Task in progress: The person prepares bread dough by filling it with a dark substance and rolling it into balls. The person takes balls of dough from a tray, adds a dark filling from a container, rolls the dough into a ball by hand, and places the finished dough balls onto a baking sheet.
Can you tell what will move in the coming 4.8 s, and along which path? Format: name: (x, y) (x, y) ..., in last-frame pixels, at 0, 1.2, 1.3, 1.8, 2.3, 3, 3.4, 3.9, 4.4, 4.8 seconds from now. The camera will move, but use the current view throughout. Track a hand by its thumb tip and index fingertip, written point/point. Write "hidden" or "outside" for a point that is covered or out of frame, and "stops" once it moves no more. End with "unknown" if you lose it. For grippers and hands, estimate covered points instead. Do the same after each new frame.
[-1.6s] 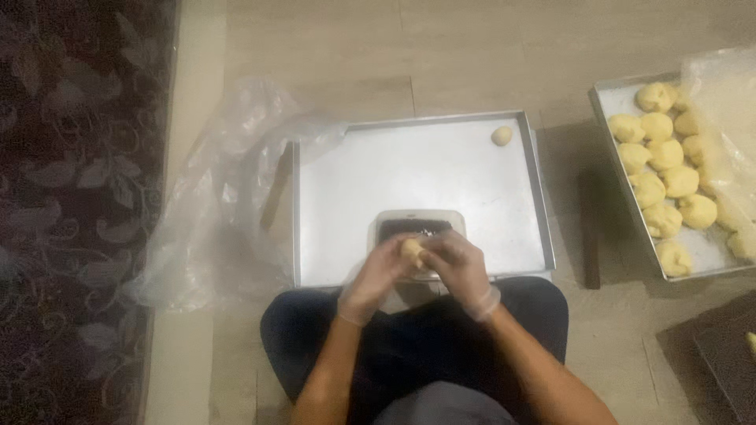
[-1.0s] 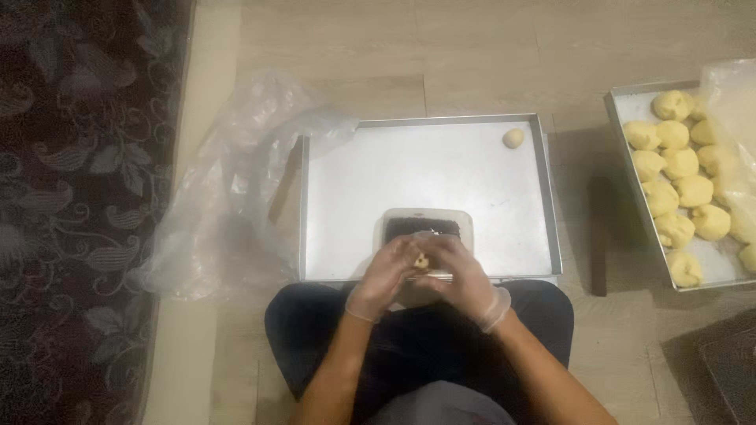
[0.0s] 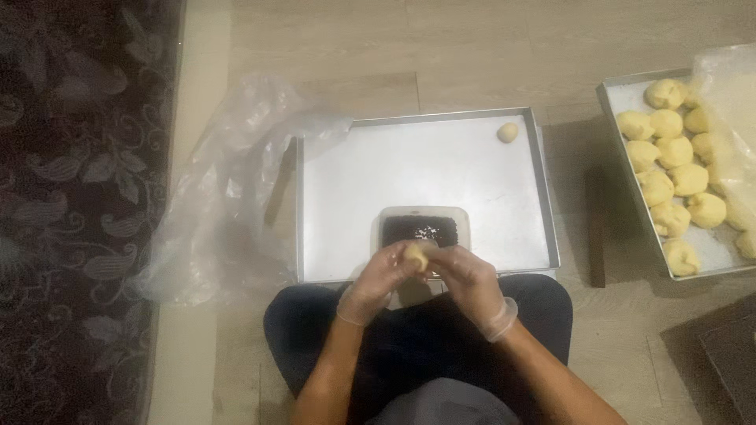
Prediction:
yellow dough ball: (416, 256) (434, 259) (435, 258) (432, 261) (432, 264) (462, 252) (510, 166) (511, 163) stops
left hand: (427, 259)/(428, 245) (446, 274)/(443, 245) (444, 268)/(443, 244) (453, 269)/(453, 247) (444, 280)/(441, 249) (457, 261)/(451, 239) (421, 241)/(427, 229) (416, 242)/(421, 230) (418, 234)/(421, 221) (453, 156)/(460, 147)
right hand: (429, 264)/(424, 256) (437, 265)/(439, 256) (434, 270)/(438, 254) (437, 273)/(434, 261) (446, 270)/(446, 262) (461, 252)/(467, 234) (507, 163)/(518, 160) (502, 158)/(511, 154) (498, 138)/(516, 123) (522, 176)/(536, 172)

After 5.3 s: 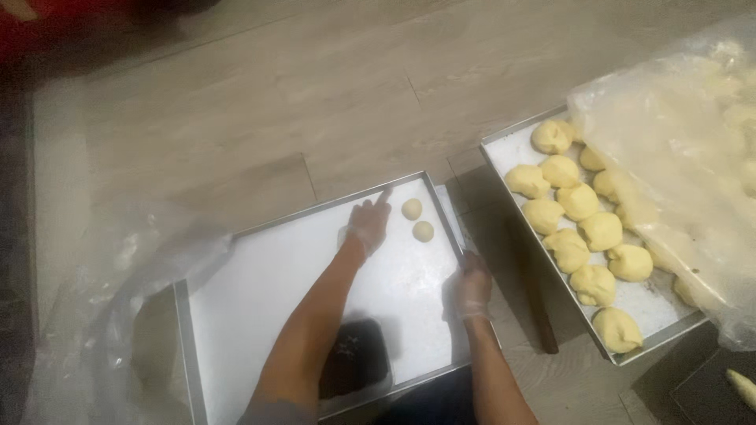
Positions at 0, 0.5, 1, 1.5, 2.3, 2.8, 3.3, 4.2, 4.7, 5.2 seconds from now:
left hand: (377, 222)/(383, 216) (413, 194)/(415, 192) (385, 204)/(387, 200) (340, 238)/(346, 232) (267, 189)/(260, 175) (340, 246)/(354, 226) (131, 258)/(83, 253) outside/(67, 411) (98, 420)/(113, 383) outside
right hand: (468, 256)/(466, 249) (466, 266)/(466, 252) (467, 261)/(466, 250) (469, 264)/(470, 251) (466, 269)/(466, 251) (467, 257)/(466, 249) (469, 269)/(467, 264) outside outside (452, 408)/(445, 377)

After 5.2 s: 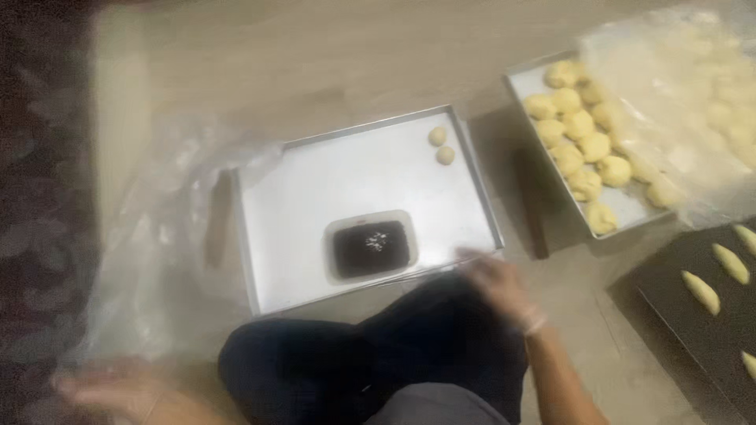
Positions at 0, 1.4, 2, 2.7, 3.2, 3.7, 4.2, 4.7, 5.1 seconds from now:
yellow dough ball: (600, 217) (382, 272) (386, 286) (368, 275) (330, 267) (337, 266) (366, 251) (350, 249) (352, 254)
left hand: (95, 381)/(61, 376) (356, 252)/(373, 252) (345, 251)/(375, 268) (377, 276)/(368, 259) (352, 267)/(329, 253) (355, 265)/(333, 248) (379, 253)/(367, 235) (377, 259)/(355, 235) (377, 255)/(363, 237)
right hand: (464, 267)/(458, 251) (402, 260)/(389, 257) (392, 275)/(394, 260) (361, 291)/(361, 272) (388, 251)/(392, 239) (360, 253)/(364, 250) (372, 252)/(362, 245) (372, 246)/(376, 243) (362, 249)/(357, 243)

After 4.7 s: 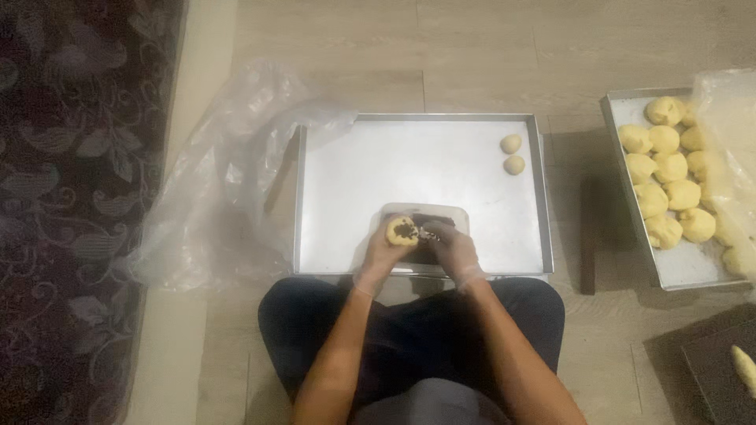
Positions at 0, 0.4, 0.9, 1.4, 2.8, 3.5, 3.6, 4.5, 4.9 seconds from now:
yellow dough ball: (402, 231) (404, 236) (411, 238) (418, 241) (419, 265) (426, 291) (429, 300) (413, 273) (420, 260)
left hand: (427, 248)/(409, 219) (427, 244)/(416, 223) (427, 248)/(425, 228) (421, 229)/(418, 217) (433, 265)/(436, 247) (441, 295)/(448, 279) (440, 287)/(437, 291) (426, 273)/(428, 262) (430, 268)/(435, 250)
right hand: (423, 234)/(426, 232) (419, 234)/(415, 226) (416, 241)/(418, 232) (416, 243)/(423, 223) (424, 275)/(420, 262) (427, 294)/(428, 274) (431, 295)/(429, 284) (422, 283)/(423, 256) (431, 268)/(430, 263)

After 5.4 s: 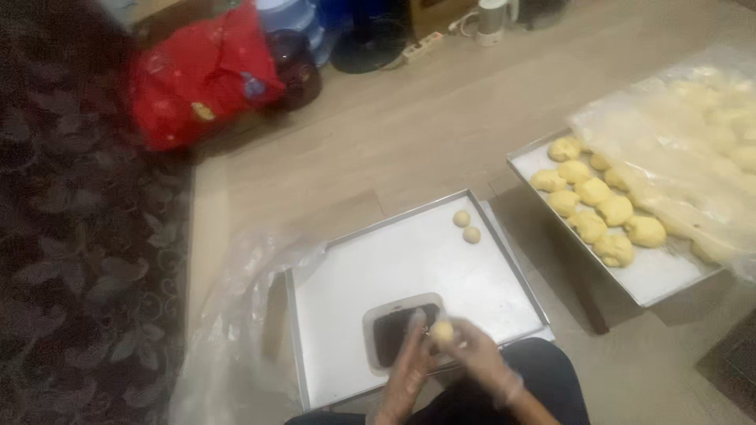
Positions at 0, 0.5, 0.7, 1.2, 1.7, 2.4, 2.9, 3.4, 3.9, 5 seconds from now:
yellow dough ball: (443, 332) (476, 271) stops
yellow dough ball: (592, 191) (592, 191) (592, 191) (592, 191) (592, 191) (629, 169) (699, 118) (436, 288) (398, 310) (424, 336)
left hand: (431, 346)/(420, 312) (402, 336)/(402, 314) (402, 335)/(402, 316) (404, 327)/(408, 311) (386, 335)/(392, 320) (384, 333)/(390, 319) (369, 341)/(374, 323) (393, 306)/(405, 296) (378, 290)/(390, 285) (307, 292)/(301, 287)
right hand: (443, 339)/(443, 315) (479, 272)/(491, 277) (487, 282)/(495, 278) (594, 229)/(590, 240) (611, 206)/(612, 204) (619, 161)/(635, 162) (711, 113)/(715, 111) (432, 275)/(430, 269) (405, 284)/(401, 288) (421, 345)/(413, 334)

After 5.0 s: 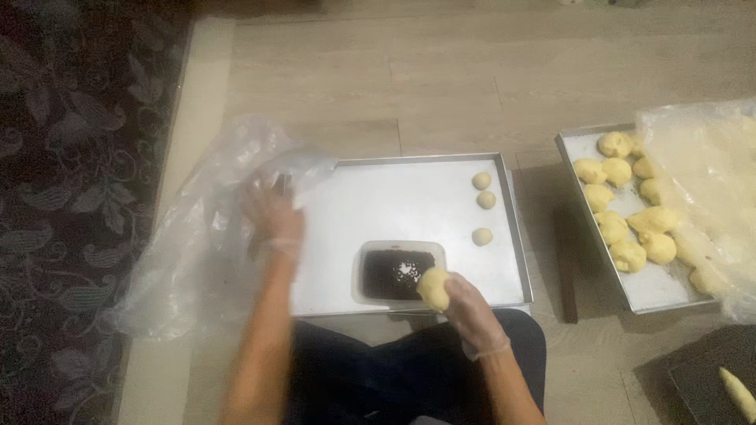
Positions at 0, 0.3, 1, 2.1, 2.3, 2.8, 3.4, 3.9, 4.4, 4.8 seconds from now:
yellow dough ball: (433, 288) (449, 299) (414, 277) (364, 280) (367, 280) (387, 278) (390, 274) (386, 272) (385, 273) (388, 280)
clear plastic sheet: (208, 234) (170, 273) (181, 291) stops
left hand: (309, 208)/(301, 201) (198, 305)/(172, 299) (396, 250)/(411, 265) (383, 288)/(366, 267) (386, 287)/(368, 264) (399, 289)/(386, 263) (401, 283)/(395, 258) (408, 283)/(393, 261) (407, 275)/(394, 262) (406, 284)/(397, 259)
right hand: (428, 296)/(420, 283) (462, 292)/(442, 289) (405, 282)/(416, 272) (402, 291)/(408, 278) (383, 287)/(385, 278) (390, 274)/(389, 267) (394, 269)/(391, 270) (397, 270)/(399, 266) (403, 274)/(398, 266) (389, 279)/(389, 274)

